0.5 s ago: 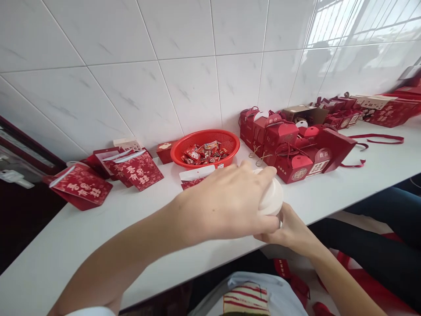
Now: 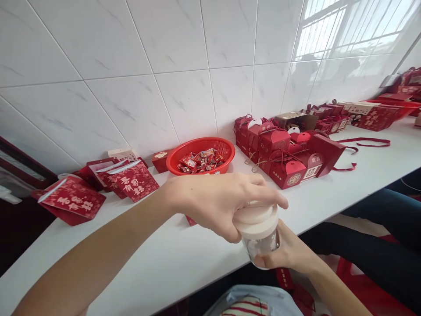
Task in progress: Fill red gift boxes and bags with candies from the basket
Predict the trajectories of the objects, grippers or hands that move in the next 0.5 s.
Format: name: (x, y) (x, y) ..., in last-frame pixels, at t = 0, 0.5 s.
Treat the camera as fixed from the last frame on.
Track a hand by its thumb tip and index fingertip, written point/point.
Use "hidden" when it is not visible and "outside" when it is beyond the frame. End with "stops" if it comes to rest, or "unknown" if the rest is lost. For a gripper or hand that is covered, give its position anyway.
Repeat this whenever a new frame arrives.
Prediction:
clear plastic bottle: (261, 243) (260, 258)
cream bottle lid with clear infuser tube: (255, 217) (257, 241)
left hand: (242, 232)/(289, 209) (281, 257)/(255, 210)
right hand: (255, 262)/(242, 227) (255, 285)/(245, 245)

